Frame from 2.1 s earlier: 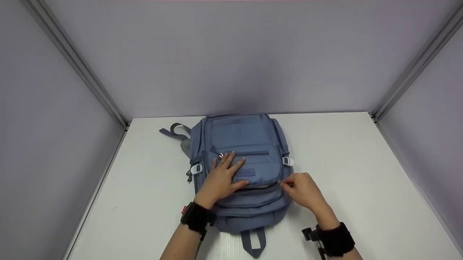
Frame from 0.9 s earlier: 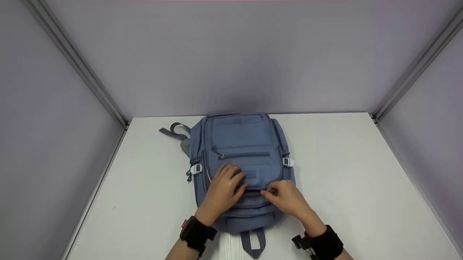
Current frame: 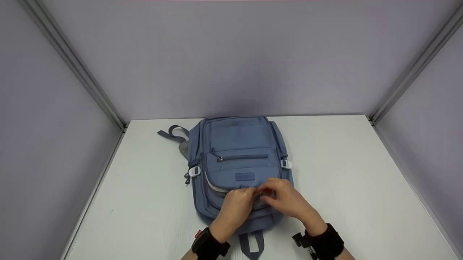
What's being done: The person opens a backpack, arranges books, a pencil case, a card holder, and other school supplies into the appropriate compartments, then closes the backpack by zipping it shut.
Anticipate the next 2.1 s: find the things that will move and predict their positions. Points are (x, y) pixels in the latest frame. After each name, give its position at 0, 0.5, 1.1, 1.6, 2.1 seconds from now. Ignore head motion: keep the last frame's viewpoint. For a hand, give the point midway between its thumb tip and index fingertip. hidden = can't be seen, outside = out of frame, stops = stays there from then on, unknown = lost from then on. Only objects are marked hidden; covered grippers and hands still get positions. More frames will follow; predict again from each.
right hand: (258, 196) (265, 190) stops

